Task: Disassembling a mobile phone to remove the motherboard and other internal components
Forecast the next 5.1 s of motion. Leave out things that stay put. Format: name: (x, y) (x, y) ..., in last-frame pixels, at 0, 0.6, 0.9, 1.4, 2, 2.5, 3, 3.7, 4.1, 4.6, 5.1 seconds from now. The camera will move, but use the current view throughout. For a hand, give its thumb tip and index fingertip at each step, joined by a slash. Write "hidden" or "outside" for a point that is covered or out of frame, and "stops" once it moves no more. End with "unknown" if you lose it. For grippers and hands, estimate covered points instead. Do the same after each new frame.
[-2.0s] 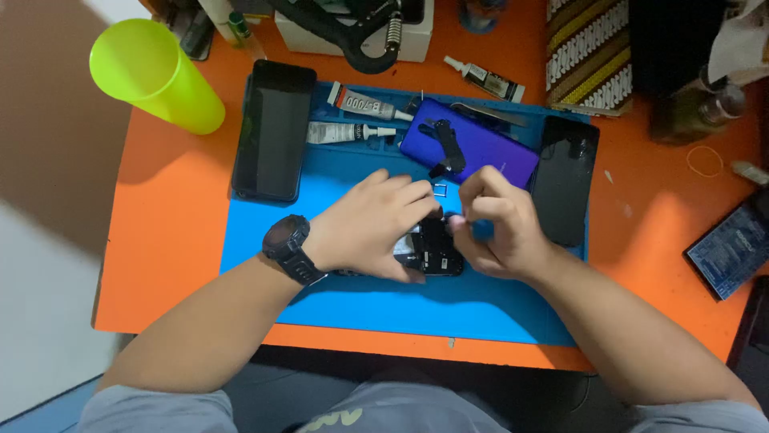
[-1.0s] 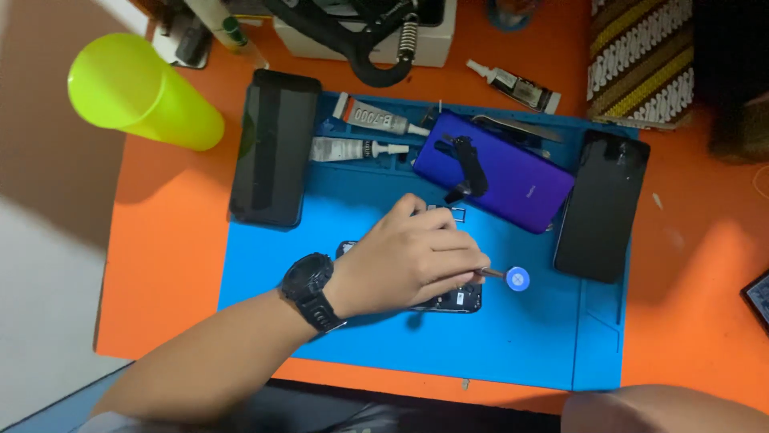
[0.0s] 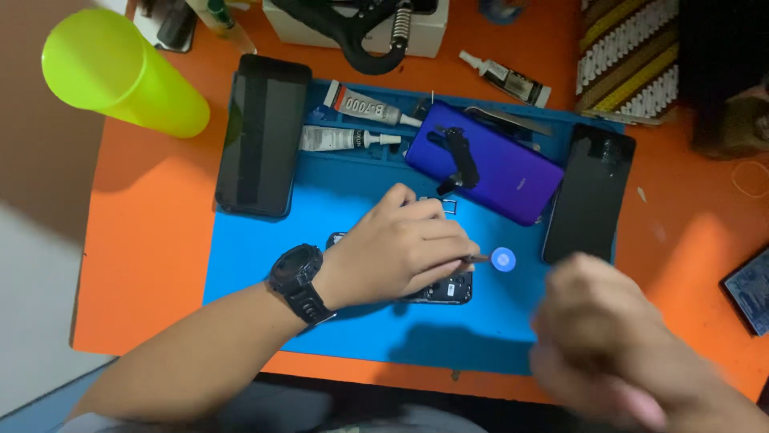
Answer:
precision screwdriver with blue cap: (478, 259) (473, 235) (481, 250) (478, 247) (512, 208) (509, 220) (509, 225) (487, 251) (509, 225) (495, 218) (495, 233)
left hand: (469, 263)/(476, 255) (472, 277)/(455, 239) (459, 296)/(454, 227) (447, 304)/(451, 237) (452, 266)/(445, 247) (463, 249)/(440, 246) (443, 319)/(452, 234) stops
right hand: (644, 410)/(575, 358) (471, 250)/(489, 236) (473, 254)/(504, 242) (479, 247)/(512, 228) (495, 216)/(571, 166) (477, 230)/(562, 193) (483, 222)/(547, 207) (474, 250)/(500, 245) (494, 220)/(533, 205) (478, 228)/(520, 198) (481, 237)/(508, 221)

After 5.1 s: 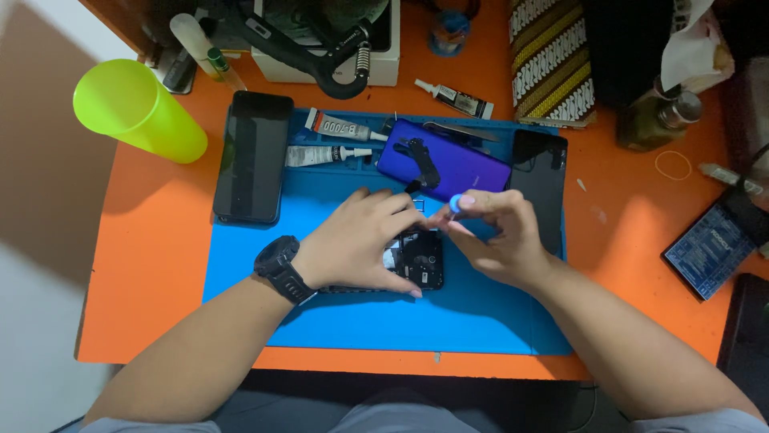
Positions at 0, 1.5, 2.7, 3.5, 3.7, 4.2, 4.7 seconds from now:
precision screwdriver with blue cap: (451, 214) (456, 217) (449, 203) (470, 195) (473, 203) (443, 235) (444, 230)
opened black phone with exposed internals: (389, 261) (389, 261) (389, 260) (388, 259) (380, 258) (362, 255) (360, 260)
left hand: (418, 299)/(420, 227) (416, 297)/(425, 225) (419, 277)/(419, 226) (423, 303)/(417, 235) (406, 295)/(408, 233) (388, 292)/(396, 226) (398, 224)/(398, 222)
right hand: (441, 221)/(458, 200) (462, 215)/(472, 208) (446, 216)/(457, 182) (452, 207)/(503, 163) (449, 205)/(485, 177) (431, 235)/(429, 233) (432, 230)/(431, 222)

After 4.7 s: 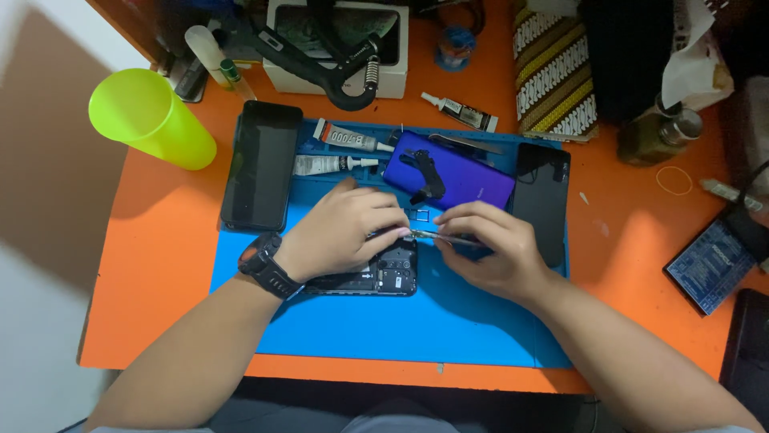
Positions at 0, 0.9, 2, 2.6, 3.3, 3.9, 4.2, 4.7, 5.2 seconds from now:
precision screwdriver with blue cap: (449, 239) (458, 237) (445, 252) (436, 243) (436, 253) (434, 250) (441, 244) (444, 242) (440, 248)
opened black phone with exposed internals: (365, 268) (375, 265) (385, 265) stops
left hand: (404, 233)/(403, 231) (404, 300)/(414, 236) (413, 304)/(420, 239) (410, 299)/(419, 236) (416, 305)/(417, 240) (418, 305)/(420, 237) (419, 305)/(421, 239) (410, 312)/(417, 243) (411, 309)/(419, 243)
right hand: (438, 239)/(437, 232) (449, 233)/(474, 207) (437, 260)/(428, 246) (440, 247)/(428, 230) (439, 264)/(429, 259) (439, 255)/(435, 242) (449, 247)/(441, 234) (443, 250)/(441, 231) (442, 252)/(439, 234)

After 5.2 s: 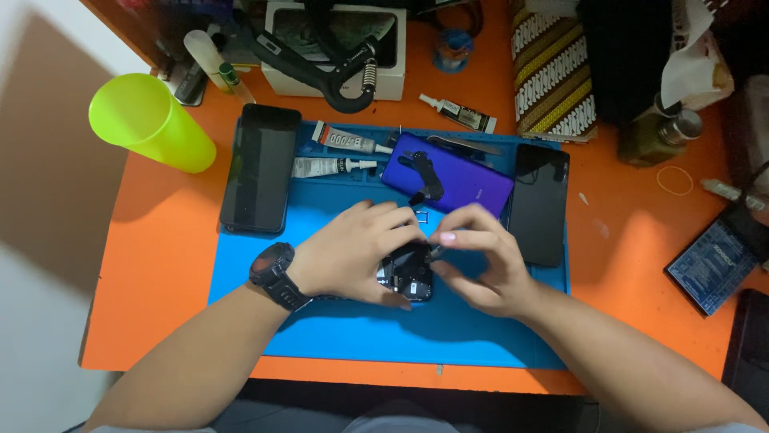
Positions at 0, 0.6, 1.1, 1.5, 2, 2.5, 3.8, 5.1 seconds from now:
precision screwdriver with blue cap: (437, 250) (451, 230) (459, 230) (440, 244) (432, 245) (434, 239) (440, 236) (441, 240)
opened black phone with exposed internals: (381, 271) (379, 271) (382, 269) (363, 254) (361, 255) (362, 255) (362, 258) (378, 266)
left hand: (410, 311)/(418, 245) (419, 276)/(417, 246) (416, 305)/(421, 241) (393, 285)/(402, 219) (392, 287)/(399, 224) (393, 286)/(402, 219) (400, 237)/(392, 229) (416, 304)/(415, 240)
right hand: (440, 254)/(437, 236) (443, 240)/(461, 199) (445, 233)/(481, 201) (427, 246)/(436, 248) (430, 246)/(422, 243) (432, 241)/(425, 239) (433, 242)/(430, 237) (437, 245)/(436, 220)

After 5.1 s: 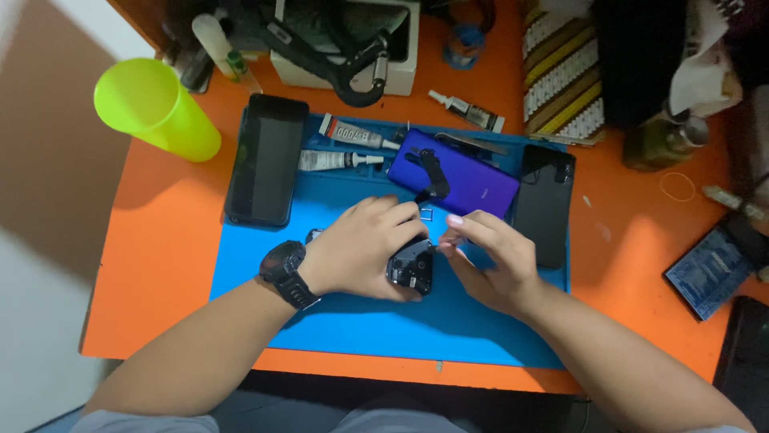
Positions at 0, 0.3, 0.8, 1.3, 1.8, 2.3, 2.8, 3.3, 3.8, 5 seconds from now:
precision screwdriver with blue cap: (447, 238) (443, 243) (438, 239) (441, 237) (472, 217) (464, 221) (462, 246) (454, 247) (447, 255) (444, 248)
left hand: (419, 300)/(420, 236) (420, 300)/(418, 240) (416, 304)/(417, 237) (412, 300)/(419, 238) (414, 297)/(424, 241) (414, 300)/(426, 241) (404, 296)/(423, 236) (411, 283)/(418, 224) stops
right hand: (442, 243)/(443, 218) (437, 247)/(440, 224) (440, 244)/(436, 228) (435, 243)/(441, 212) (459, 228)/(489, 187) (456, 232)/(482, 189) (447, 250)/(476, 231) (439, 252)/(463, 234) (430, 262)/(447, 246) (443, 254)/(443, 241)

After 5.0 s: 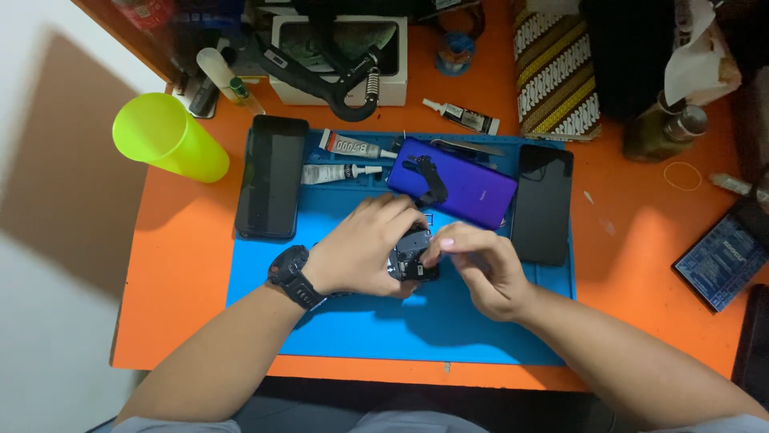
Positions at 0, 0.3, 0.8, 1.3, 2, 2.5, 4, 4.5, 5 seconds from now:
precision screwdriver with blue cap: (440, 253) (438, 257) (437, 248) (439, 235) (458, 219) (445, 223) (450, 229) (449, 230) (440, 247)
right hand: (440, 258)/(438, 246) (441, 261)/(439, 248) (437, 255)/(432, 232) (436, 247)/(432, 213) (452, 229)/(479, 175) (437, 231)/(451, 178) (438, 233)/(451, 186) (440, 236)/(466, 193) (431, 251)/(439, 227)

